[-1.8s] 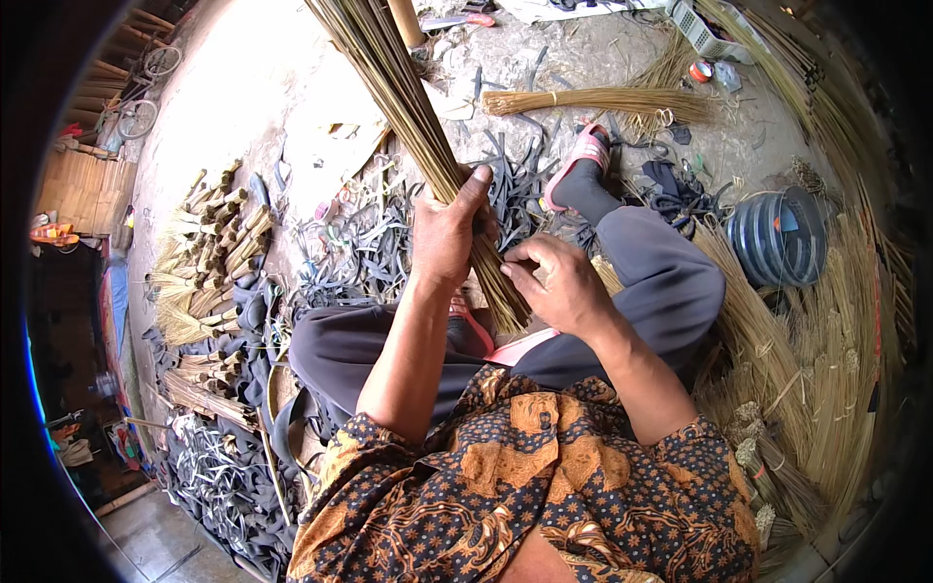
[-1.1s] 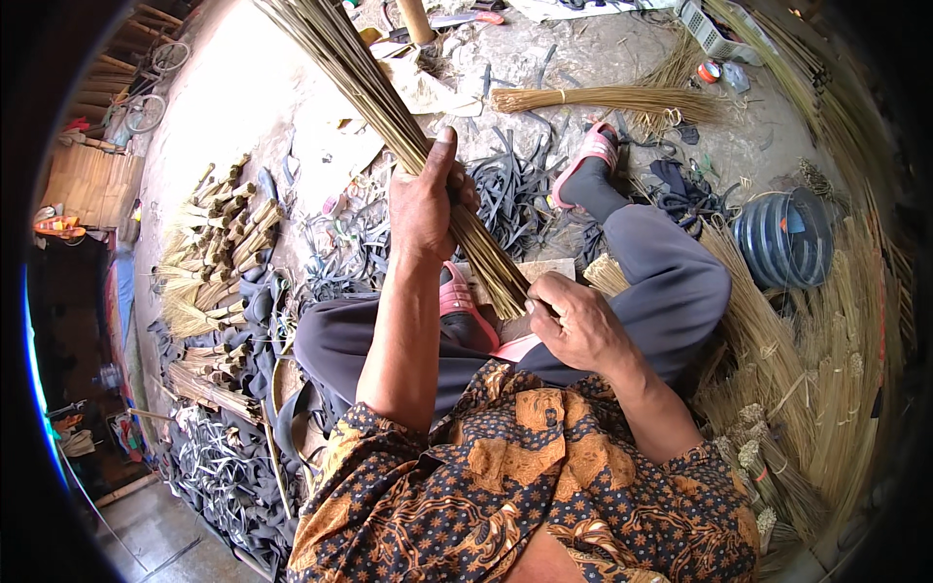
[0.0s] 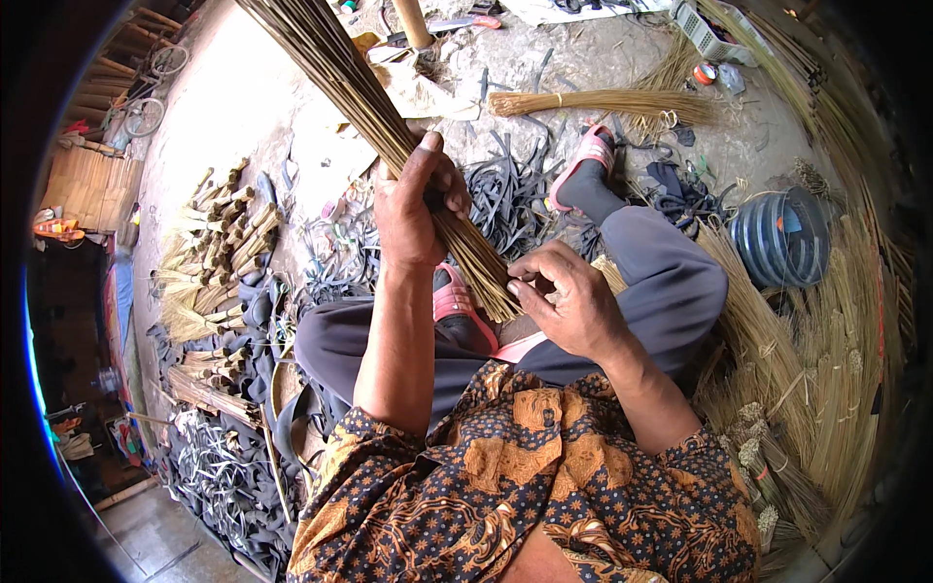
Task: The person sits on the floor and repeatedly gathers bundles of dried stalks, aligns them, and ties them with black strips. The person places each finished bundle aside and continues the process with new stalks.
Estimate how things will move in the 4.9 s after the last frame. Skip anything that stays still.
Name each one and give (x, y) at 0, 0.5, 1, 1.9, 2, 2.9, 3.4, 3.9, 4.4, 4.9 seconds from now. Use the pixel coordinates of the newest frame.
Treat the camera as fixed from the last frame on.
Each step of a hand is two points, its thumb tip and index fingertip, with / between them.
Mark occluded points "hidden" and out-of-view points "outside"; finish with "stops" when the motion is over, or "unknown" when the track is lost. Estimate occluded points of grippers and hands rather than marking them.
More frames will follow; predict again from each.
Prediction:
brown stalk bundle with black binding: (382, 128) (385, 127) (393, 123) (383, 124) (381, 127) (370, 159) (464, 104) (338, 142) (125, 297) (167, 256)
left hand: (429, 141)/(437, 145) (440, 142)/(441, 143) (461, 154)/(454, 149) (434, 139)/(438, 144) (429, 136)/(430, 143) (487, 238)/(479, 257) (515, 228)/(509, 239) (451, 213)/(451, 221) (166, 220)/(175, 211) (402, 128)/(405, 144)
right hand: (520, 285)/(524, 272) (523, 289)/(531, 284) (523, 286)/(527, 282) (518, 317)/(522, 310) (522, 321)/(525, 310) (570, 212)/(578, 183) (541, 303)/(556, 247) (524, 308)/(525, 243) (557, 309)/(561, 281) (650, 255)/(649, 240)

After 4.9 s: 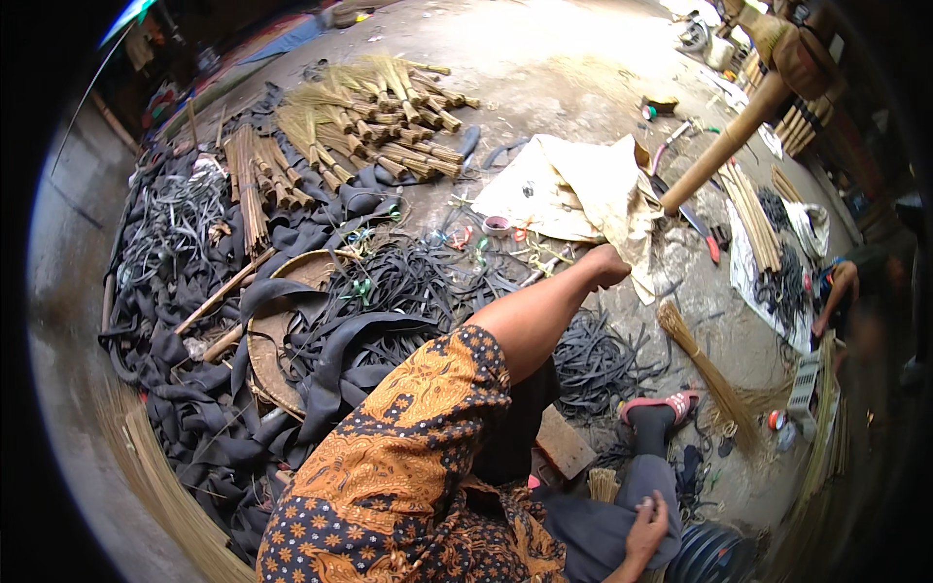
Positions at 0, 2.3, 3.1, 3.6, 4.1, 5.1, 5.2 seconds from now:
left hand: (631, 271)/(616, 279) (643, 281)/(636, 281) (645, 289)/(640, 283) (645, 278)/(633, 280) (650, 286)/(645, 290) (704, 358)/(696, 352) (724, 436)/(719, 428)
right hand: (650, 502)/(656, 493) outside outside outside outside outside outside

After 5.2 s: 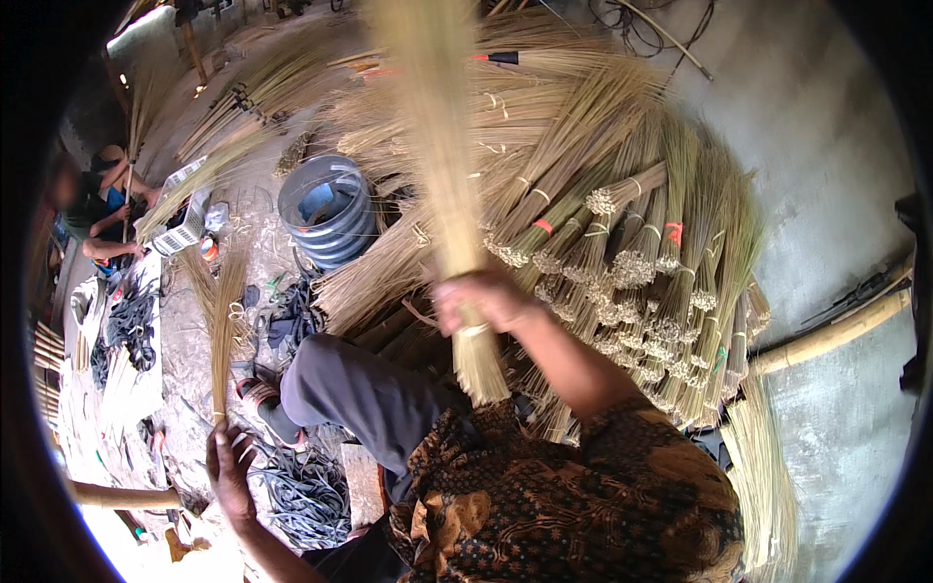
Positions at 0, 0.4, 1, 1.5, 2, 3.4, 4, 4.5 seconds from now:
yellow-green bundle of dried stalks: (452, 204) (179, 405) (190, 458) (183, 370) (192, 569) (281, 477) (281, 480) (277, 487)
pale straw tie: (471, 329) (376, 399) (267, 475) (215, 418) (330, 211) hidden hidden hidden
left hand: (216, 444)/(221, 425) (196, 386)/(200, 374) (198, 447)/(206, 448) (301, 481)/(281, 472) outside (347, 478)/(352, 473) stops
right hand: (439, 290)/(433, 283) (322, 458)/(301, 421) (270, 498)/(245, 481) (203, 415)/(202, 407) (328, 212)/(325, 215) (334, 476)/(340, 475) (336, 482)/(342, 476) (329, 479)/(339, 474)

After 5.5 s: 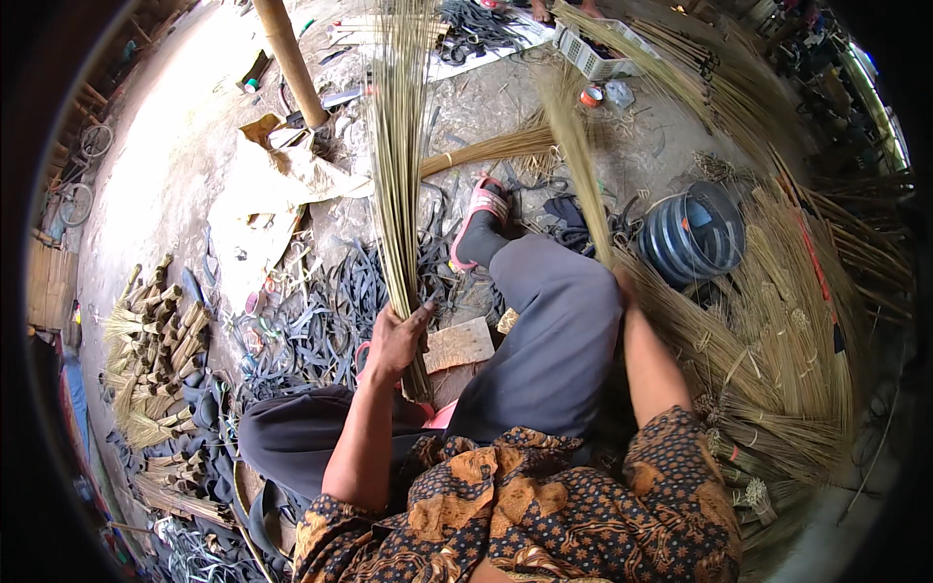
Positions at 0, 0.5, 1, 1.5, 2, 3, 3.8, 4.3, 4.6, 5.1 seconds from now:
yellow-green bundle of dried stalks: (398, 219) (474, 207) (371, 218) (331, 247) (447, 198) (400, 186) (335, 205) (360, 189) (389, 192) (377, 202)
thin bunch of loose green stalks: (586, 189) (554, 188) stops
black rubber strip: hidden hidden hidden hidden hidden hidden (431, 300) (384, 285) (346, 295) (353, 293)
left hand: (432, 305)/(421, 318) (480, 318)/(466, 316) (425, 312)/(417, 286) (412, 324)/(401, 304) (451, 330)/(443, 331) (392, 276)/(373, 267) (313, 304)/(292, 309) (334, 293)/(316, 297) (343, 295)/(318, 281) (347, 301)/(333, 291)
right hand: (596, 272)/(612, 264) (591, 218)/(593, 198) (347, 294)/(345, 284) (353, 328)/(352, 318) (402, 249)/(396, 240) (448, 210)/(426, 212) (427, 304)/(432, 303) (401, 300)/(393, 300) (351, 297)/(354, 301) (368, 307)/(368, 313)

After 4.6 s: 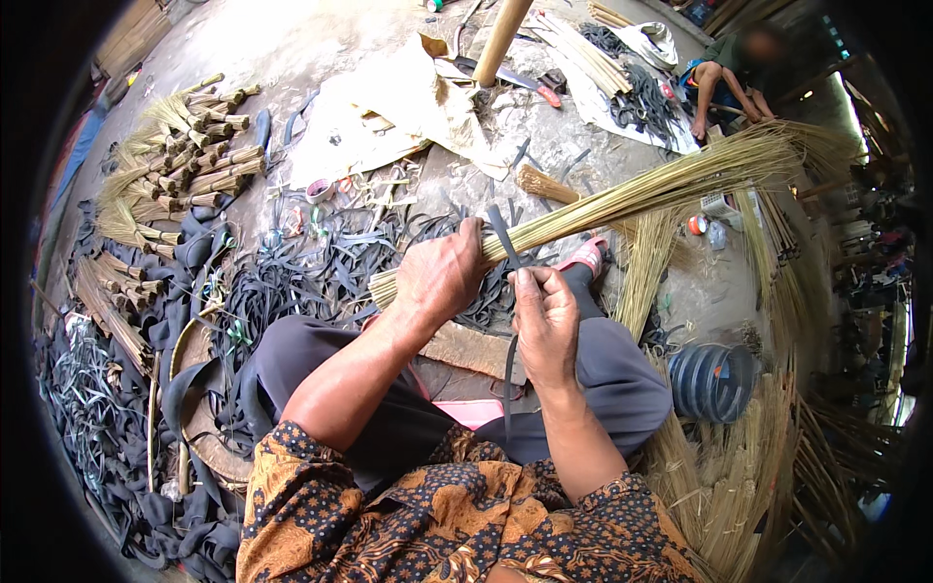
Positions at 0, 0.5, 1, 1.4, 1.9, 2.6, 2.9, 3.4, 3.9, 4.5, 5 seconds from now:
yellow-green bundle of dried stalks: (590, 213) (589, 217) (624, 279) (593, 243) (565, 207) (611, 236) (606, 245) (596, 218) (616, 245) (606, 210) (647, 270)
black rubber strip: (515, 270) (506, 269) (526, 324) (501, 274) (497, 272) (514, 287) (498, 271) (503, 284) (524, 298) (520, 282) (527, 299)
left hand: (482, 261)/(464, 230) (491, 270)/(479, 251) (536, 370)/(522, 362) (501, 303)/(485, 298) (481, 269)/(475, 254) (516, 313)/(500, 296) (497, 296)/(487, 283) (490, 286)/(476, 262) (526, 332)/(518, 318) (525, 272)/(498, 280) (535, 318)/(527, 301)
right hand: (521, 276)/(514, 279) (522, 293)/(510, 295) (529, 308)/(531, 284) (500, 268)/(504, 263) (514, 313)/(504, 320) (549, 292)/(546, 288) (494, 269)/(499, 275) (516, 318)/(509, 323) (533, 303)/(520, 295) (546, 346)/(541, 352) (561, 316)/(559, 300)

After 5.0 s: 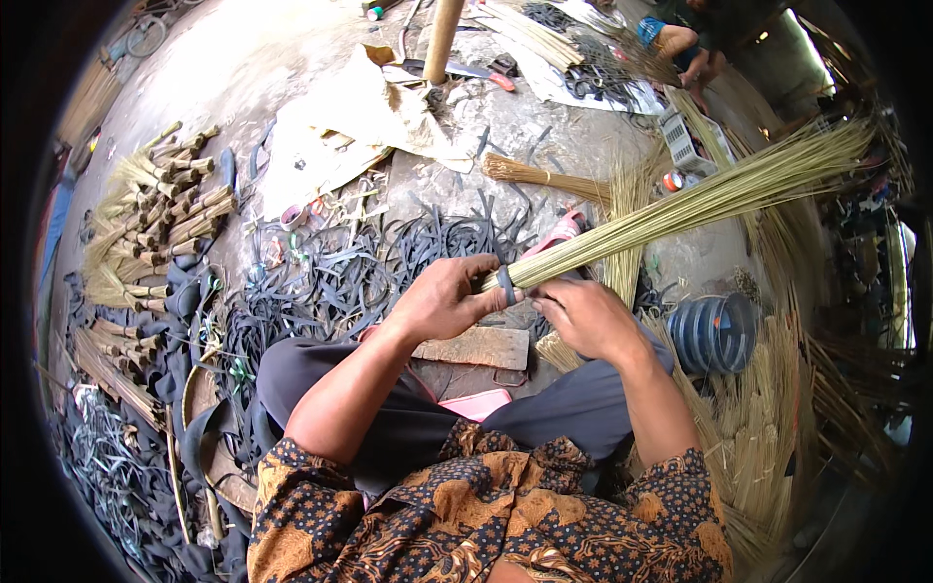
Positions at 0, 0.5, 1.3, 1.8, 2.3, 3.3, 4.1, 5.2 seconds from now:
yellow-green bundle of dried stalks: (620, 233) (586, 246) (544, 129) (541, 147) (434, 155) (388, 210) hidden hidden
black rubber strip: (506, 284) (499, 274) (496, 226) (487, 237) (469, 273) (433, 317) hidden hidden
left hand: (515, 302)/(506, 287) (504, 296)/(480, 277) (500, 233)/(488, 228) (493, 246)/(483, 235) (490, 198)/(480, 209) (454, 305)/(444, 304) (199, 153)/(208, 154) (390, 180)/(386, 183)
right hand: (542, 295)/(537, 280) (510, 274)/(521, 272) (514, 251)/(525, 250) (518, 242)/(522, 231) (449, 345)/(462, 339) (564, 306)/(555, 302) (650, 336)/(649, 336) outside

